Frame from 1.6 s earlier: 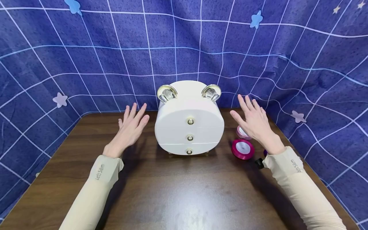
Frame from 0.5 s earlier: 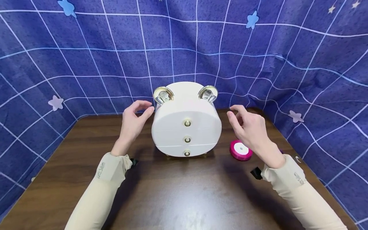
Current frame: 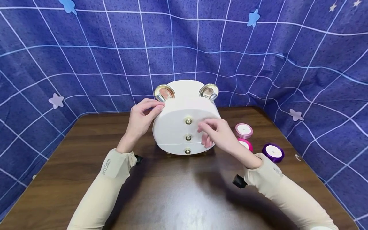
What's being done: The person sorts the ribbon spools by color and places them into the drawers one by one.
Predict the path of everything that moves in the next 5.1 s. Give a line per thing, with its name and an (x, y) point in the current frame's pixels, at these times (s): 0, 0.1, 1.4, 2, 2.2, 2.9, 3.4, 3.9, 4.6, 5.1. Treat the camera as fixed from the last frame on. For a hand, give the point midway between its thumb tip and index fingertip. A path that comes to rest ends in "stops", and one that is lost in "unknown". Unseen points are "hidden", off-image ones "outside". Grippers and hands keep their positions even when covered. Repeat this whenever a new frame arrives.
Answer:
white arched top drawer with gold knob: (188, 119) (188, 119) (188, 121) (188, 126) (190, 129) (190, 134) (191, 139) stops
right hand: (194, 128) (191, 128) (182, 124) (182, 132) (183, 135) (185, 143) (185, 148) (215, 139) (261, 137) (261, 146)

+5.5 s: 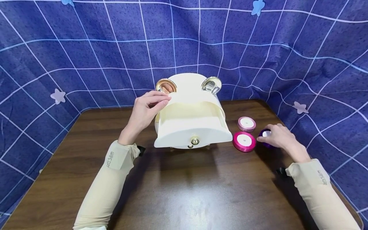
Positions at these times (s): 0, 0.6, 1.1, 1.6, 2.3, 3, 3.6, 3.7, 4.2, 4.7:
purple ribbon spool: (269, 137) (256, 124) (245, 115) (231, 108) (207, 108) (197, 111) (194, 121) stops
right hand: (257, 134) (244, 120) (233, 112) (219, 104) (193, 105) (184, 110) (192, 107) (196, 114) (188, 152) (187, 143)

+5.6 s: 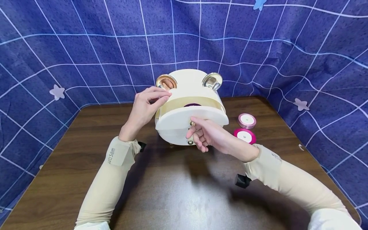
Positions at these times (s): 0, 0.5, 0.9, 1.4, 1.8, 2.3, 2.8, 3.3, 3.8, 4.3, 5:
white arched top drawer with gold knob: (193, 119) (191, 115) (191, 113) stops
left hand: (165, 96) (165, 96) (165, 96) (166, 96) (171, 95) (178, 100) stops
right hand: (186, 128) (184, 122) (184, 119) (184, 117) (185, 123) (187, 135) (183, 131) (183, 131) (184, 132) (184, 134) (184, 141)

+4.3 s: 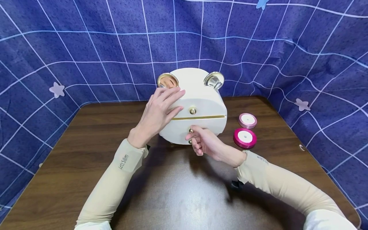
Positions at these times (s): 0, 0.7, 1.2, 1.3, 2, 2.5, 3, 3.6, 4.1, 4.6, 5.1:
white rectangular middle drawer with gold knob: (191, 128) (192, 133) (192, 137) (192, 139) (193, 145) (194, 148) stops
light pink ribbon spool: (248, 120) (248, 120) (248, 120) (248, 120) (248, 120) (248, 120) (248, 120) (248, 120) (246, 120) (246, 118) (243, 114)
right hand: (185, 133) (185, 141) (186, 147) (186, 149) (187, 157) (189, 163) (213, 137) (238, 113) (236, 118) (238, 117) (234, 112)

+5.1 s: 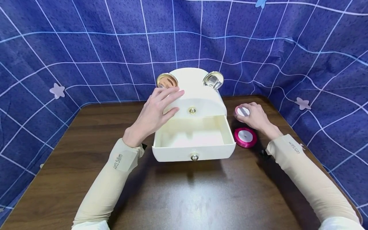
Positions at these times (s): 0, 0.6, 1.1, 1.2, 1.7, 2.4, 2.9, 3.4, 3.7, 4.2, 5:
light pink ribbon spool: (243, 113) (240, 110) (241, 112) (240, 113) (223, 122) (201, 130) (199, 130) (200, 140) stops
right hand: (234, 112) (230, 108) (229, 111) (228, 113) (210, 122) (190, 130) (187, 131) (193, 152) (184, 177) (183, 163) (183, 155)

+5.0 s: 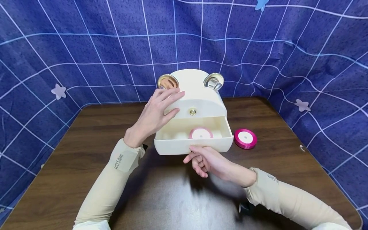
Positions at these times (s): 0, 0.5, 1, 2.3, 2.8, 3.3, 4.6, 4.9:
white rectangular middle drawer with gold knob: (193, 143) (193, 137) (193, 133) (192, 126) stops
white curved bottom drawer with gold knob: hidden hidden hidden (191, 141) (191, 142) (193, 148) (194, 159) (194, 159)
right hand: (183, 155) (183, 147) (183, 140) (184, 146) (183, 147) (185, 157) (197, 168) (226, 127)

